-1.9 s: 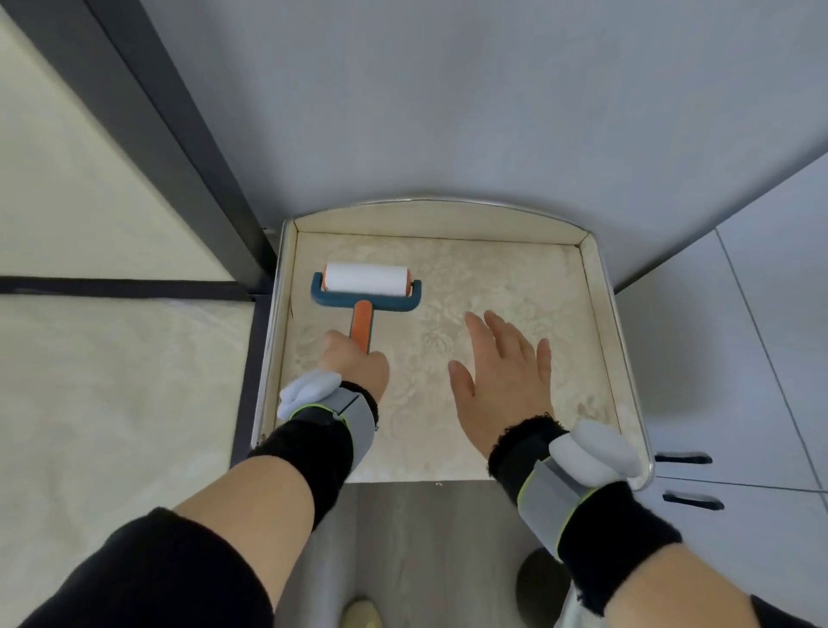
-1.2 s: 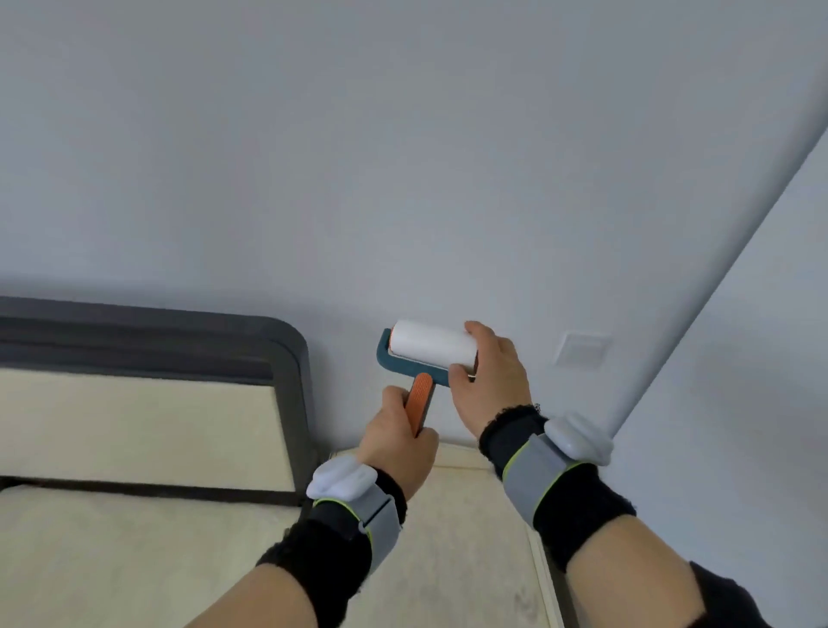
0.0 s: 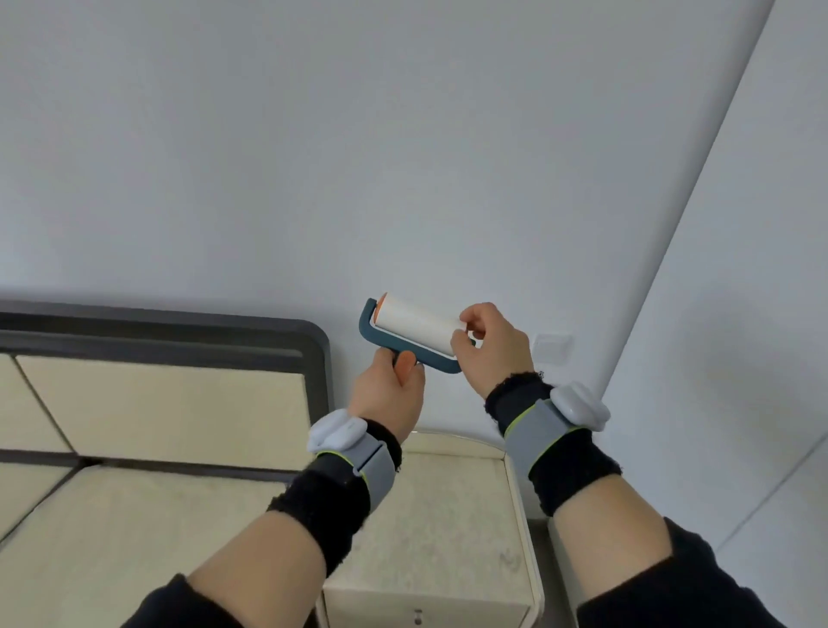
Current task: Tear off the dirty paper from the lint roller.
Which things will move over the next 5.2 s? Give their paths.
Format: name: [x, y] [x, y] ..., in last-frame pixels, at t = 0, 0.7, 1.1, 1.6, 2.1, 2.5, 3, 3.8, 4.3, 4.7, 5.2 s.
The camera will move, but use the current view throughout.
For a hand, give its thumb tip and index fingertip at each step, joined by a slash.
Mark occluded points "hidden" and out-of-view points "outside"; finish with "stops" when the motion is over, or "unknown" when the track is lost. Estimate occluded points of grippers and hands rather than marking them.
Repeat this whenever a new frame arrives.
lint roller with teal frame and orange handle: [413, 338] [402, 395] [408, 393] [403, 396] [400, 403] [403, 405] [407, 410] [407, 431] [404, 446] [402, 428] [399, 422]
left hand: [411, 360]/[408, 368] [403, 419]/[396, 430] [410, 419]/[402, 430] [405, 418]/[398, 430] [399, 425]/[391, 438] [401, 426]/[390, 441] [403, 433]/[393, 443] [400, 454]/[392, 470] [398, 467]/[391, 479] [401, 452]/[393, 465] [400, 446]/[391, 462]
right hand: [460, 332]/[458, 319] [458, 384]/[447, 373] [464, 382]/[455, 369] [447, 395]/[445, 366] [440, 406]/[442, 377] [443, 409]/[444, 385] [444, 419]/[446, 401] [448, 443]/[449, 432] [444, 451]/[442, 442] [449, 413]/[454, 401] [448, 421]/[439, 403]

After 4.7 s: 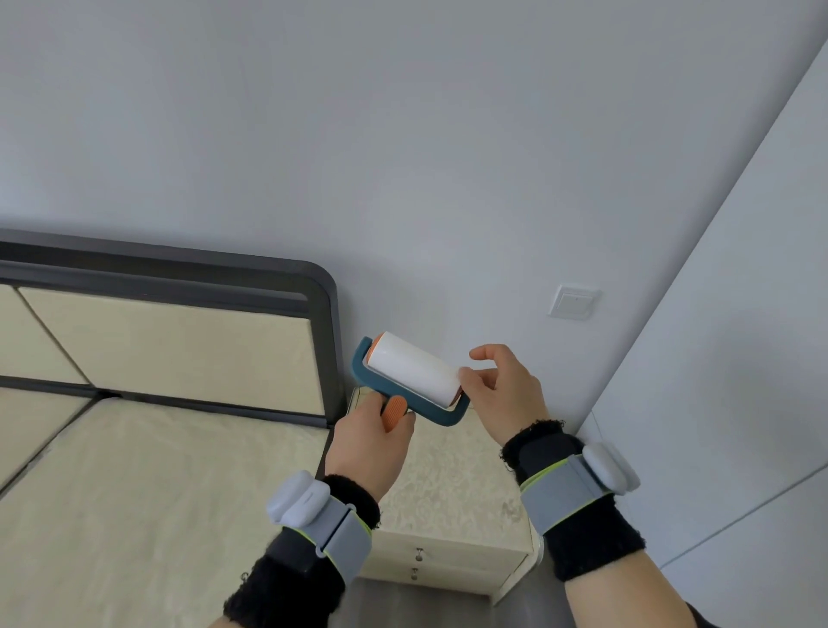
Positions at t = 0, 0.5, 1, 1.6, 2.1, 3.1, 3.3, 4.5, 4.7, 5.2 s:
lint roller with teal frame and orange handle: [409, 381] [405, 374] [402, 376] [402, 376] [393, 374] [401, 385] [404, 391] [410, 397] [410, 396] [406, 390]
right hand: [462, 368]/[467, 355] [460, 377]/[451, 356] [455, 370]/[448, 354] [460, 370]/[451, 359] [444, 386]/[440, 347] [445, 395]/[447, 377] [460, 392]/[451, 378] [455, 414]/[460, 396] [461, 408]/[461, 398] [452, 403]/[461, 362]

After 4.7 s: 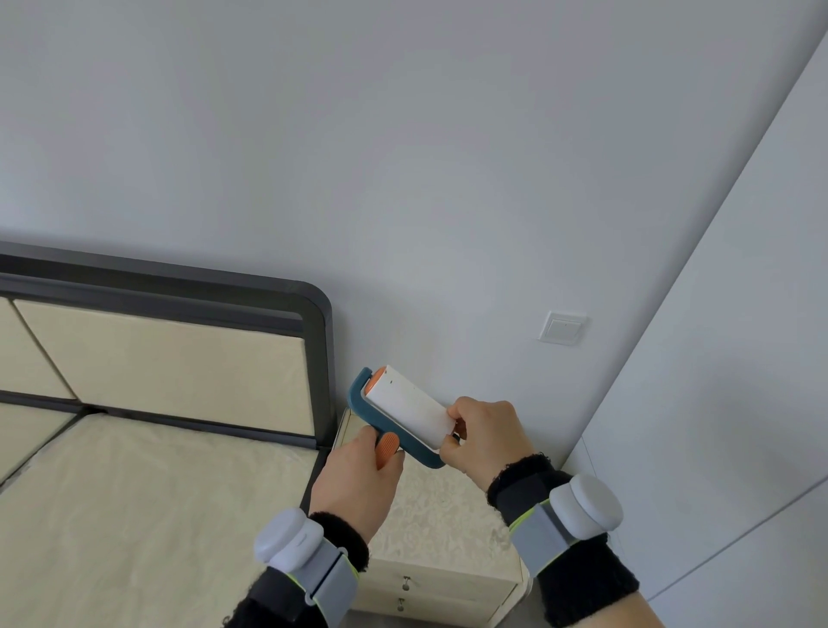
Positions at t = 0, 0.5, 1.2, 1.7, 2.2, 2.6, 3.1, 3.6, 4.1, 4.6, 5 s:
right hand: [451, 430]/[451, 420] [442, 425]/[452, 385] [444, 417]/[448, 406] [445, 429]/[447, 428] [445, 407]/[445, 409] [449, 405]/[440, 404] [458, 404]/[445, 396] [459, 387]/[452, 393] [473, 395]/[443, 398] [477, 386]/[459, 373] [484, 370]/[458, 368]

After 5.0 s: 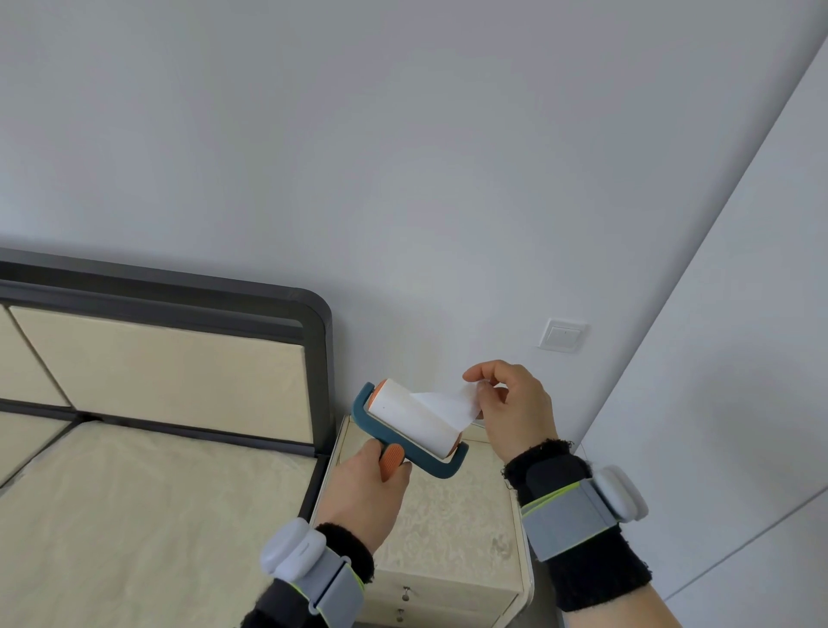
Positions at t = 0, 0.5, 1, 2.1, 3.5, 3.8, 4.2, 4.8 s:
white lint roller paper sheet: [450, 404] [439, 413] [438, 410] [443, 391] [458, 380] [456, 385] [448, 389] [437, 406]
right hand: [488, 380]/[463, 378] [436, 408]/[436, 407] [437, 411]/[441, 411] [463, 383]/[458, 381] [491, 373]/[478, 343] [495, 369]/[468, 348] [446, 393]/[460, 365] [443, 405]/[444, 399]

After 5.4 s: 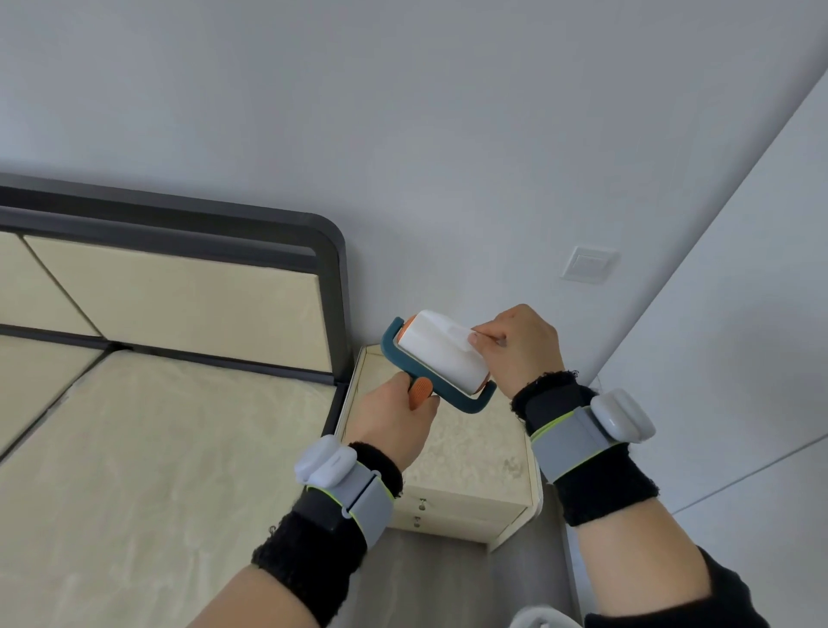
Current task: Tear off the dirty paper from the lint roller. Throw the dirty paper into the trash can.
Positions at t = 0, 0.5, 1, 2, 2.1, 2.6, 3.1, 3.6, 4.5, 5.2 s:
lint roller with teal frame and orange handle: [437, 364] [438, 359] [437, 360] [432, 365] [435, 368] [425, 363] [403, 352] [392, 356] [392, 355] [402, 367]
white lint roller paper sheet: [453, 334] [454, 321] [460, 311] [513, 311] [509, 329] [518, 363] [463, 360] [452, 368] [442, 375] [508, 463]
left hand: [432, 389]/[424, 401] [433, 384]/[422, 396] [432, 384]/[422, 396] [427, 391]/[418, 406] [429, 394]/[420, 409] [418, 398]/[412, 399] [399, 379]/[388, 383] [389, 380]/[376, 382] [390, 387]/[383, 384] [460, 475]/[457, 484]
right hand: [478, 334]/[473, 343] [486, 314]/[476, 327] [506, 297]/[490, 313] [544, 327]/[533, 337] [538, 349]/[531, 368] [530, 388]/[534, 402] [468, 374]/[469, 376] [455, 383]/[456, 383] [447, 390]/[447, 391] [511, 473]/[510, 473]

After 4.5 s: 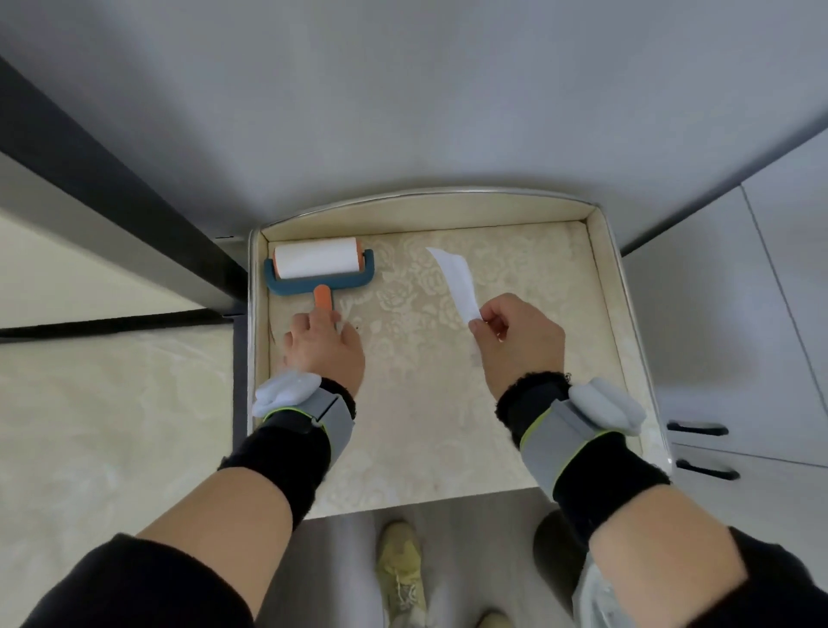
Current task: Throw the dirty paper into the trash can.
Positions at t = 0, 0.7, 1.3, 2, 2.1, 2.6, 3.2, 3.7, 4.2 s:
lint roller with teal frame and orange handle: [320, 272] [357, 300] hidden hidden hidden hidden hidden hidden hidden
white lint roller paper sheet: [459, 285] [659, 486] outside outside outside outside hidden hidden hidden
trash can with white liner: [589, 596] [589, 596] [589, 596] [589, 596] [589, 596] [649, 624] [525, 623] [410, 597] [402, 589]
left hand: [342, 322]/[327, 314] [533, 489]/[529, 506] outside outside outside [606, 625]/[586, 610] outside outside [362, 615]/[343, 615]
right hand: [477, 320]/[478, 324] [674, 514]/[665, 509] outside outside outside outside [586, 622]/[586, 617] [467, 596]/[471, 579] [458, 589]/[462, 577]

